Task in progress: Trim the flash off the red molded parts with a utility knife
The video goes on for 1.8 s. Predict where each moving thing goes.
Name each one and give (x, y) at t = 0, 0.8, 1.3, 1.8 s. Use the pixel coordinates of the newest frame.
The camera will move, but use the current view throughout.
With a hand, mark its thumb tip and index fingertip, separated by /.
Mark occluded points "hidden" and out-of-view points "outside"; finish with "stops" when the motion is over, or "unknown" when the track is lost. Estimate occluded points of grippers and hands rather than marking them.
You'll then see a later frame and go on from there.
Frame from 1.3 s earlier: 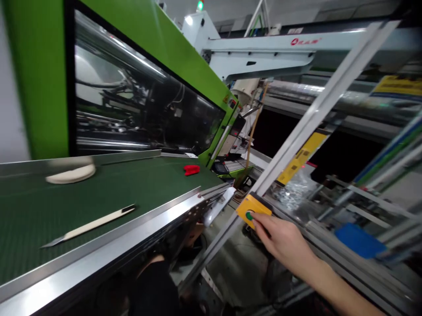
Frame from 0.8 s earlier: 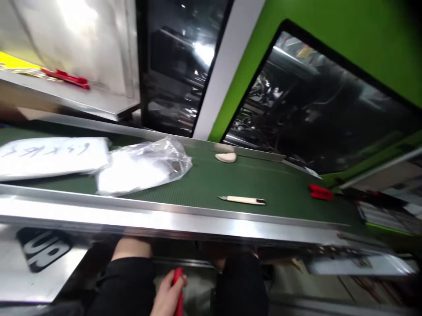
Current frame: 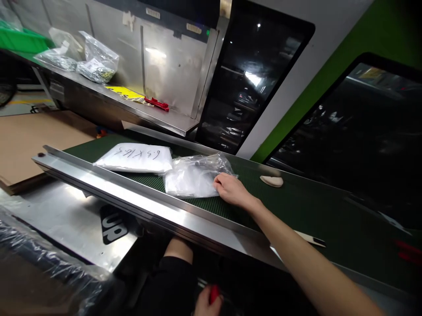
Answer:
red molded plastic part: (214, 294) outside outside hidden

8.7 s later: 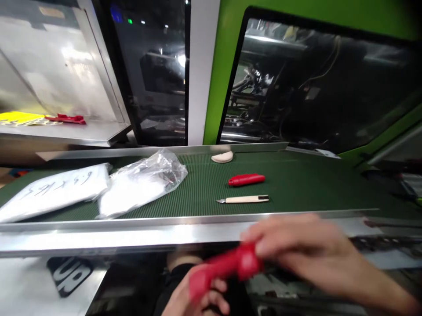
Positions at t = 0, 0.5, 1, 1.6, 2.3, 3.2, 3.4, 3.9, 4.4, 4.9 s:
red molded plastic part: (224, 268) outside outside outside outside outside outside outside outside outside
cream utility knife: (244, 199) (245, 203) (243, 288) (229, 315) outside outside outside outside outside outside
right hand: (268, 242)/(255, 244) (245, 205)/(242, 199) (239, 292)/(229, 290) outside/(217, 314) outside outside outside unknown

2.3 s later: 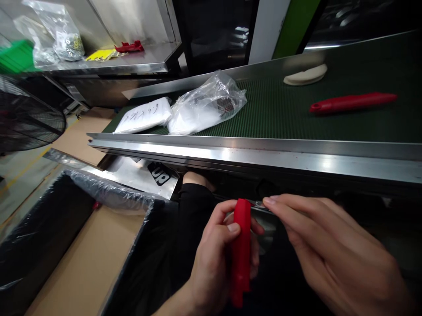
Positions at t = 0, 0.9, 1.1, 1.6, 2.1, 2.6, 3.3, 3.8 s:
red molded plastic part: (241, 250) (238, 248) (236, 239) (229, 224) (232, 230) (237, 254) (237, 255) (242, 257)
cream utility knife: (280, 209) (277, 219) (278, 234) (288, 232) (298, 231) (302, 220) (297, 226) (297, 216)
left hand: (237, 222)/(244, 208) (234, 218)/(241, 206) (231, 212)/(238, 200) (227, 199)/(232, 187) (240, 207)/(236, 193) (263, 236)/(247, 217) (254, 240)/(255, 226) (255, 257)/(262, 234)
right hand: (290, 227)/(266, 206) (291, 238)/(262, 217) (292, 247)/(258, 227) unknown

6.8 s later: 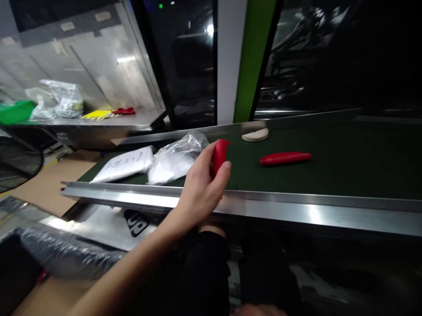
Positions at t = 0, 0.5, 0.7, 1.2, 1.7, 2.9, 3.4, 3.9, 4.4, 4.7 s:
red molded plastic part: (220, 160) (238, 165) stops
red molded plastic part: (285, 159) (295, 154) (307, 146) (208, 268) outside outside outside (181, 315) (178, 298) outside
cream utility knife: hidden hidden hidden (292, 257) (228, 291) (227, 295) outside outside outside (241, 297)
left hand: (226, 166)/(222, 149) (289, 159)/(288, 145) (304, 154)/(311, 137) (220, 247)/(207, 228) (197, 293)/(212, 298) (193, 301)/(209, 308) (187, 288)/(203, 289) (183, 268)/(196, 262) (179, 256)/(193, 252) (212, 301)/(209, 293)

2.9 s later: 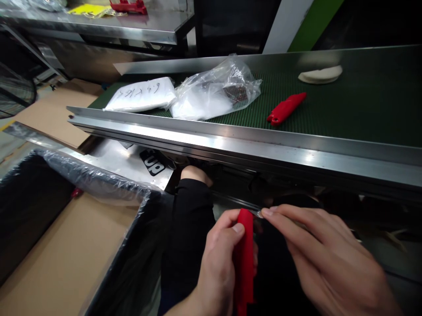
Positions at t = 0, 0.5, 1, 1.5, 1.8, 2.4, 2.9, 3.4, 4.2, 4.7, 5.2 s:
red molded plastic part: (244, 261) (240, 249) (235, 228) (235, 215) (248, 245) (256, 252) (258, 253) (263, 254) (264, 249) (269, 250) (263, 257)
cream utility knife: (280, 219) (291, 237) (286, 257) (296, 257) (304, 222) (325, 221) (333, 225) (349, 216) (331, 224) (331, 224) (328, 228)
left hand: (239, 221)/(253, 228) (233, 211)/(247, 213) (231, 194)/(243, 192) (229, 183)/(242, 182) (275, 222)/(261, 216) (286, 225)/(271, 220) (291, 228)/(275, 223) (297, 233)/(284, 227) (286, 226)/(299, 233) (279, 219)/(311, 231) (271, 223)/(296, 236)
right hand: (294, 238)/(268, 217) (292, 250)/(260, 231) (285, 268)/(256, 255) (311, 283)/(293, 265) (309, 238)/(292, 219) (313, 232)/(292, 210) (318, 234)/(298, 214) (333, 224)/(321, 204) (323, 232)/(306, 213) (328, 238)/(322, 218) (315, 247)/(305, 226)

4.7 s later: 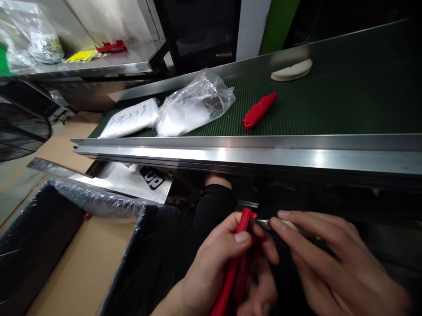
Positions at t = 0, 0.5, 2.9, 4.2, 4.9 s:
red molded plastic part: (235, 262) (233, 269) (160, 213) (233, 222) (220, 216)
cream utility knife: (297, 229) (299, 233) (271, 141) stops
small clear plastic bag: hidden hidden (172, 179) (213, 225) (205, 224)
left hand: (242, 230)/(266, 240) (237, 234)/(258, 245) (174, 215)/(175, 204) (201, 211)/(195, 205) (201, 220)/(197, 217)
right hand: (299, 243)/(275, 227) (292, 253)/(269, 234) (170, 179)/(189, 190) (261, 254)/(249, 247) (239, 241)/(233, 235)

